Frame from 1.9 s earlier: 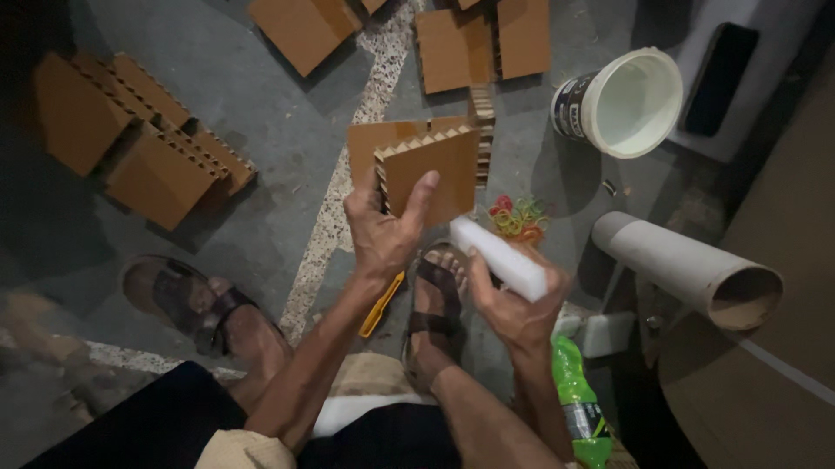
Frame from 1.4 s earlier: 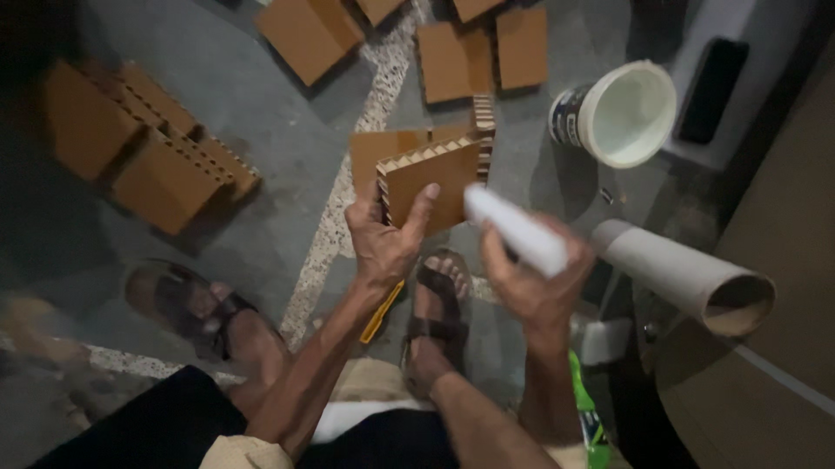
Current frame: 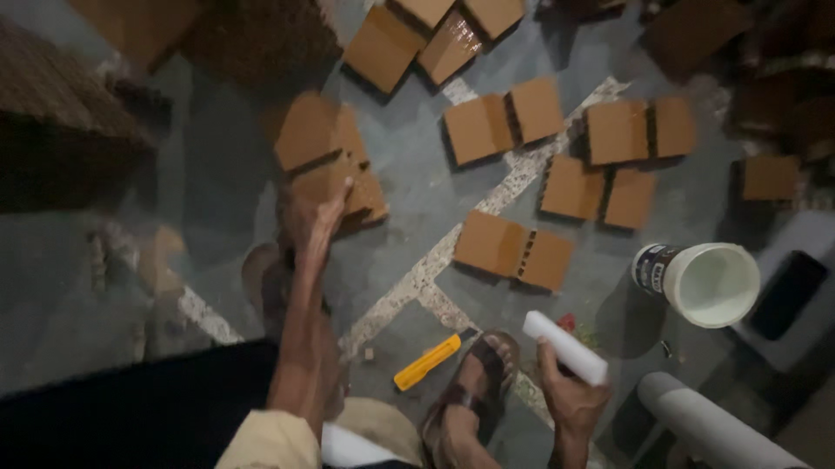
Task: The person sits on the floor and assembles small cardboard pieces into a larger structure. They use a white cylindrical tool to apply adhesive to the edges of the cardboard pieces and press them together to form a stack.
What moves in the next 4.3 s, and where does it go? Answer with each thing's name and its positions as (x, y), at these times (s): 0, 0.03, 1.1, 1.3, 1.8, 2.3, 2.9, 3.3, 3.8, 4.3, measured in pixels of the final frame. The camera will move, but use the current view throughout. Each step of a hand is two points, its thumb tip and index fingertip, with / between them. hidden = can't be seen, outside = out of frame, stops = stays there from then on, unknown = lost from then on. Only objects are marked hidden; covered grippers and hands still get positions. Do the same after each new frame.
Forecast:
white foam block: (566, 348) (568, 347) (617, 365) (634, 365) (723, 309) (769, 328) (658, 375) (627, 342) (599, 368) (627, 410)
hinged honeycomb cardboard piece: (317, 162) (318, 159) (420, 196) (434, 212) (454, 250) (492, 242) (545, 278) (528, 308) (522, 297) (533, 286)
left hand: (350, 183)/(296, 182) (352, 183)/(297, 182) (346, 195)/(370, 176) (381, 186)/(387, 176) (410, 233)/(416, 220) (444, 265)/(452, 251) (504, 301)/(517, 285) (509, 335)/(523, 310) (502, 325)/(517, 301) (521, 309)/(527, 281)
right hand: (544, 341)/(562, 341) (545, 342)/(564, 342) (596, 355)/(620, 356) (612, 353)/(642, 361) (715, 309)/(736, 303) (766, 328)/(759, 329) (640, 368)/(691, 370) (603, 329)/(615, 326) (574, 359)/(605, 356) (593, 392)/(608, 390)

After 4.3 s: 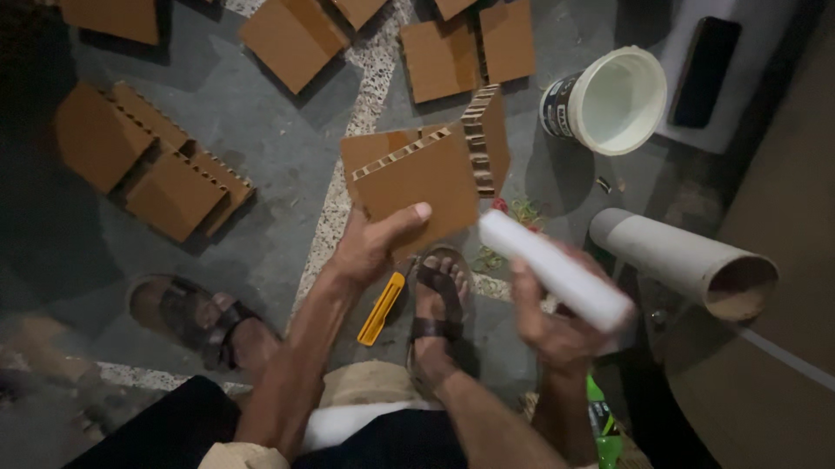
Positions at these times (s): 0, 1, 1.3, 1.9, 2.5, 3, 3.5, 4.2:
white foam block: (555, 270) (518, 240) (523, 271) (519, 268) (495, 267) (497, 250) (510, 240) (516, 239)
hinged honeycomb cardboard piece: (433, 176) (446, 187) (448, 187) (436, 188) (415, 177) (328, 166) stops
left hand: (422, 211)/(424, 173) (443, 226)/(412, 208) (438, 223)/(404, 188) (431, 224)/(417, 186) (412, 216)/(410, 177) (247, 204)/(167, 214) (210, 193)/(146, 212) (202, 208)/(157, 232)
right hand: (519, 265)/(530, 258) (488, 233)/(500, 219) (495, 267)/(506, 251) (496, 265)/(508, 251) (471, 272)/(487, 253) (471, 253)/(490, 245) (480, 244)/(503, 235) (490, 242)/(510, 232)

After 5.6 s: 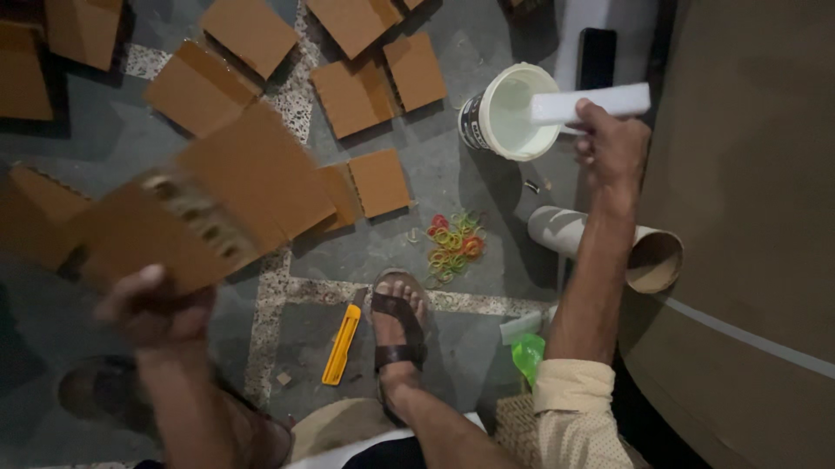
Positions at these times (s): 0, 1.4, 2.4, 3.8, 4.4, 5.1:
white foam block: (590, 104) (478, 199) (552, 108) (469, 205) (483, 246) (472, 253)
hinged honeycomb cardboard piece: (202, 208) (377, 216) (375, 223) (401, 214) (390, 200) (343, 191)
left hand: (161, 259)/(157, 253) (366, 253)/(368, 214) (331, 234)/(349, 232) (409, 234)/(392, 224) (396, 231)/(388, 223) (335, 206)/(324, 191)
right hand: (584, 104)/(580, 106) (451, 210)/(458, 198) (539, 122)/(557, 112) (449, 201)/(447, 211) (473, 248)/(479, 234) (451, 265)/(470, 255)

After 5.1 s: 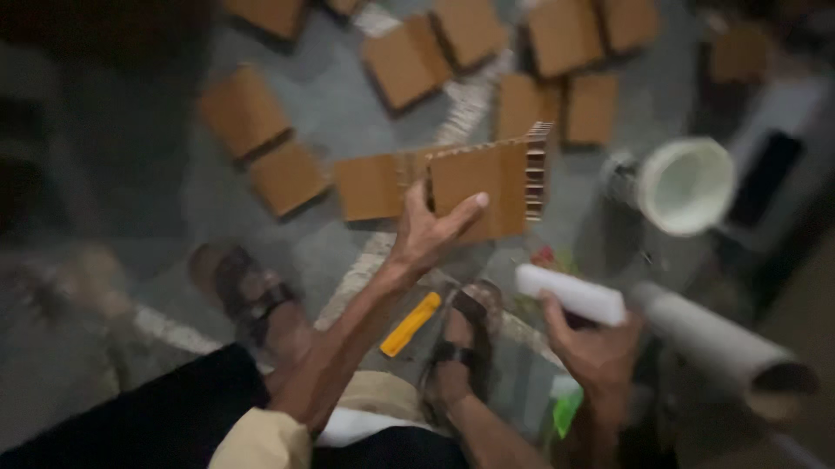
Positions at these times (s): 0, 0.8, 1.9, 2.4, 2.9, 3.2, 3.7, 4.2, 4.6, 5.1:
white foam block: (570, 294) (556, 272) (725, 195) (799, 199) (742, 248) (613, 284) (614, 236) (655, 301) (717, 194) (713, 229)
hinged honeycomb cardboard piece: (489, 186) (332, 108) stops
hinged honeycomb cardboard piece: (266, 143) (262, 105) (377, 127) (484, 203) (529, 208) (544, 213) (521, 229) (527, 201) (520, 220) (528, 212)
left hand: (480, 197)/(468, 178) (270, 122)/(226, 78) (329, 190)/(333, 188) (433, 238)/(419, 238) (489, 223)/(490, 205) (506, 233)/(514, 216) (504, 253)/(515, 220) (484, 223)/(494, 202) (485, 234)/(494, 216) (499, 224)/(503, 202)
right hand: (545, 297)/(565, 295) (534, 274)/(553, 269) (713, 199)/(735, 190) (775, 206)/(777, 208) (738, 250)/(725, 254) (584, 285)/(628, 290) (580, 238)/(609, 233) (640, 305)/(644, 290) (708, 198)/(724, 200) (703, 230)/(701, 243)

